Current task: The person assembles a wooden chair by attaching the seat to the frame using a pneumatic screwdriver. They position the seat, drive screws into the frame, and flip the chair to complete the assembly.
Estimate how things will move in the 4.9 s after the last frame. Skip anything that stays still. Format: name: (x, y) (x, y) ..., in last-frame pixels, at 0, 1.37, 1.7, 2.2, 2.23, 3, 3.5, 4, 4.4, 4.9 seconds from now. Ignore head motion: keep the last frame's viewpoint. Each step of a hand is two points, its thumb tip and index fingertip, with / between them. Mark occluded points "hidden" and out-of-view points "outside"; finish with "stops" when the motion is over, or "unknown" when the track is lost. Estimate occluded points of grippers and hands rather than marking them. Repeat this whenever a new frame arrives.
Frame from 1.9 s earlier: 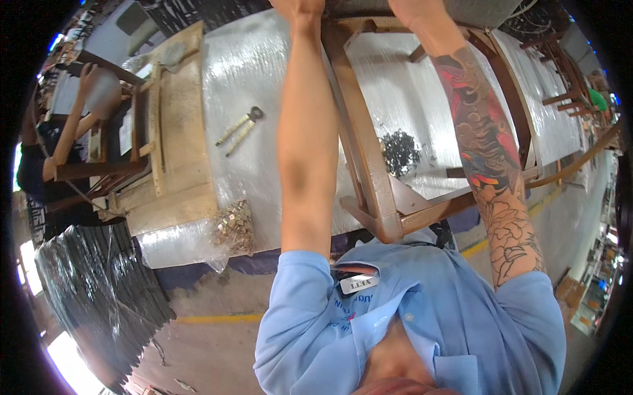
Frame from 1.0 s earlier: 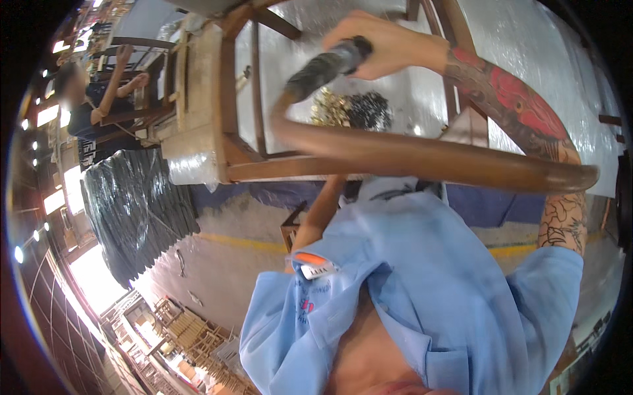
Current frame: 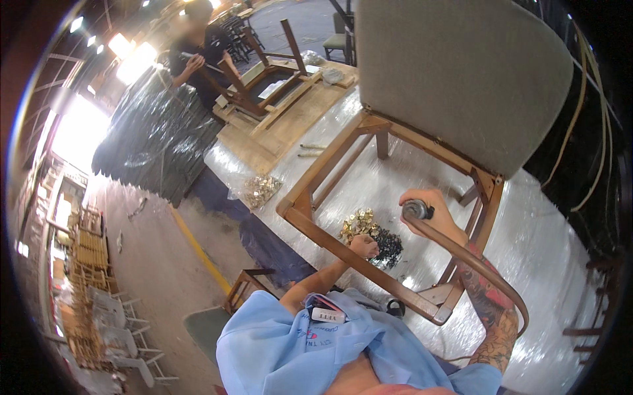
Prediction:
pneumatic screwdriver: (417, 210) (442, 208) (442, 208) (458, 215) (459, 218) (493, 85) (498, 92) (496, 103) (471, 96) (465, 96)
small black screw: hidden (408, 225) (409, 219) (408, 217) (410, 217) (431, 131) (432, 134) hidden hidden hidden
left hand: (376, 242)/(376, 244) (405, 221)/(408, 226) (404, 217)/(407, 221) (399, 215)/(407, 218) (398, 214)/(409, 217) (324, 285)/(327, 280) (310, 314)/(322, 300) (309, 314)/(322, 302) (306, 319)/(319, 304) (305, 321)/(316, 309)
right hand: (408, 221)/(406, 208) (412, 219)/(408, 211) (414, 217)/(411, 210) (427, 220)/(431, 208) (428, 222)/(431, 210) (469, 84)/(467, 79) (473, 91)/(471, 87) (469, 99)/(468, 94) (444, 95)/(445, 89) (435, 91)/(437, 100)

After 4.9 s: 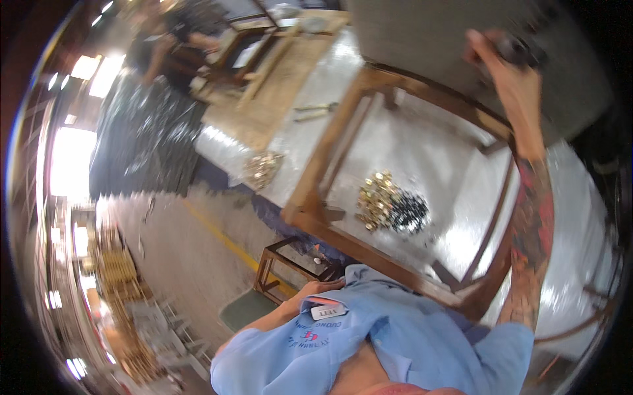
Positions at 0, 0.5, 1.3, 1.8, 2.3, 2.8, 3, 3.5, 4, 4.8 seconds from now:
wooden chair with grey-green backrest: (445, 99) (445, 99) (445, 99) (445, 99) (464, 103) (464, 99) (475, 105) (450, 108) (360, 187) (43, 225)
pneumatic screwdriver: (514, 51) (536, 50) hidden hidden hidden hidden hidden hidden hidden hidden
left hand: (334, 302)/(344, 287) (320, 293)/(327, 283) (310, 283)/(309, 280) (312, 252)/(314, 251) (296, 218)/(298, 213) (260, 195)/(261, 195) (273, 175)/(282, 179) (345, 165)/(360, 167) (330, 199)/(354, 188) (116, 288)/(116, 267)
right hand: (473, 39)/(474, 50) (489, 31)/(504, 40) (487, 266)/(493, 264) (550, 210)/(537, 196) (543, 196)/(544, 188) (540, 175)/(538, 182) (540, 180)/(538, 188) (540, 181)/(541, 187) (551, 250)/(548, 259) (76, 186)/(91, 148)

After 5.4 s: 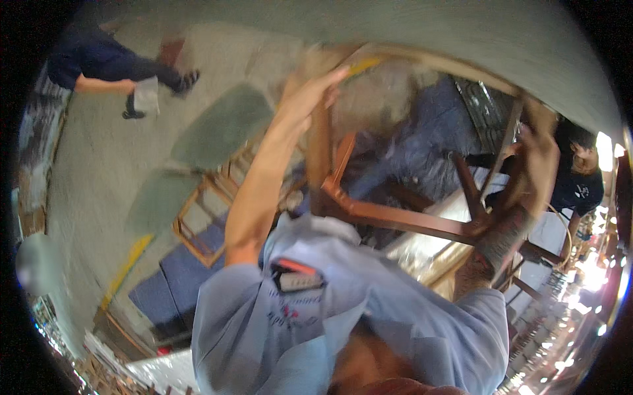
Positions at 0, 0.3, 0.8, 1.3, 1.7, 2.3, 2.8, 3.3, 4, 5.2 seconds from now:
wooden chair with grey-green backrest: (435, 61) (356, 69) (340, 99) stops
left hand: (343, 74)/(339, 80) (306, 116)/(305, 118) (318, 134)/(316, 141) (320, 133)/(319, 142) (313, 133)/(305, 133) (248, 178)/(244, 179) (315, 168)/(313, 166) (323, 309)/(323, 305) (255, 370)/(256, 367) outside/(226, 394)
right hand: (530, 132)/(530, 124) (423, 60)/(416, 55) (370, 80)/(370, 79) (359, 112)/(369, 104) (366, 210)/(366, 208) (344, 244)/(343, 242) (337, 285)/(340, 281) (273, 355)/(272, 352) (213, 381)/(213, 380) outside

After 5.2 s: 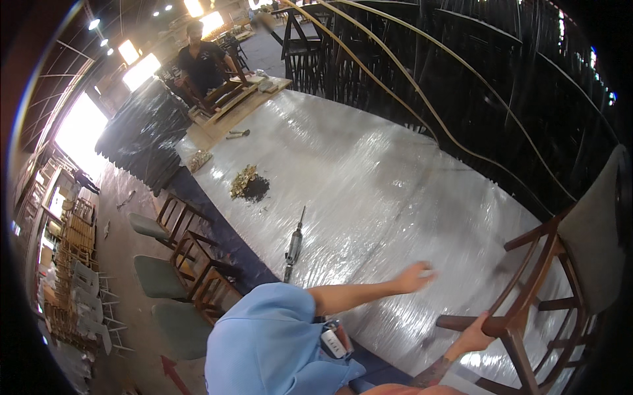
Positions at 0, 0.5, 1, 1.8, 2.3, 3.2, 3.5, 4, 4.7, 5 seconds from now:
wooden chair with grey-green backrest: (569, 272) (585, 287) (543, 277) (125, 163) (183, 125) (201, 94) (192, 92) (201, 98) stops
left hand: (435, 276)/(430, 270) (518, 305)/(516, 288) (503, 307)/(508, 282) (191, 201)/(206, 176) (183, 138)/(188, 138) (199, 140)/(208, 134) (221, 150)/(222, 154) (240, 190)/(244, 193) (247, 184)/(252, 181) (250, 180)/(253, 183)
right hand: (490, 311)/(503, 321) (567, 356)/(571, 358) (535, 309)/(537, 313) (319, 333)/(335, 339) (240, 172)/(251, 183) (254, 154)/(264, 164) (245, 160)/(257, 169) (255, 162)/(262, 172) (252, 154)/(261, 163) (256, 163)/(266, 172)

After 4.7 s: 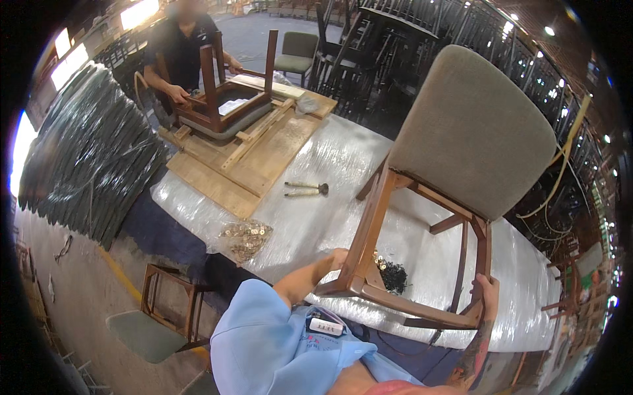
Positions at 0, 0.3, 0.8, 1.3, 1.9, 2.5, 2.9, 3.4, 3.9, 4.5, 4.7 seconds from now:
wooden chair with grey-green backrest: (440, 197) (449, 207) (438, 202) (447, 204) (443, 195) (447, 202) (445, 198) (435, 198) stops
small brass brackets: hidden hidden hidden hidden (321, 247) (343, 222) (357, 204) (383, 171) (392, 169) (359, 175) hidden
left hand: (353, 268)/(356, 262) (353, 262)/(348, 261) (340, 268)/(335, 264) (338, 237)/(344, 237) (323, 233)/(326, 238) (371, 265)/(366, 264) (366, 245)/(364, 246) (383, 176)/(379, 175) (392, 174)/(375, 169) (363, 169)/(366, 170) (370, 186)/(375, 199)
right hand: (480, 274)/(478, 277) (482, 281)/(479, 284) (480, 278)/(477, 281) (485, 278)/(480, 283) (487, 275)/(482, 281) (485, 279)/(481, 284) (483, 275)/(489, 278) (479, 256)/(487, 256) (476, 260)/(487, 259) (478, 259)/(490, 255) (479, 233)/(490, 226)

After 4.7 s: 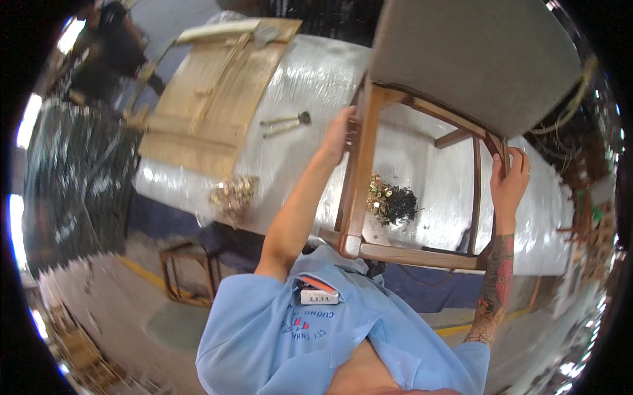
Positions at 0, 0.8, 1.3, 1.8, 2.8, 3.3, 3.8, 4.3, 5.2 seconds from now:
wooden chair with grey-green backrest: (440, 114) (408, 103) (441, 110) (448, 112) (451, 113) (457, 118) (457, 118) (454, 119) (575, 260)
left hand: (351, 107)/(362, 121) (372, 102)/(397, 121) (341, 139)/(357, 146) (282, 236)/(285, 234) (366, 223)/(360, 226) (366, 198)/(362, 200) (370, 197)/(362, 198) (309, 171)/(315, 177) (453, 301)/(446, 260)
right hand: (497, 155)/(509, 146) (360, 35)/(376, 44) (358, 125)/(361, 115) (491, 218)/(492, 205) (493, 207)/(492, 202) (494, 207)/(493, 202) (497, 204)/(497, 196) (493, 163)/(487, 169) (549, 303)/(537, 295)

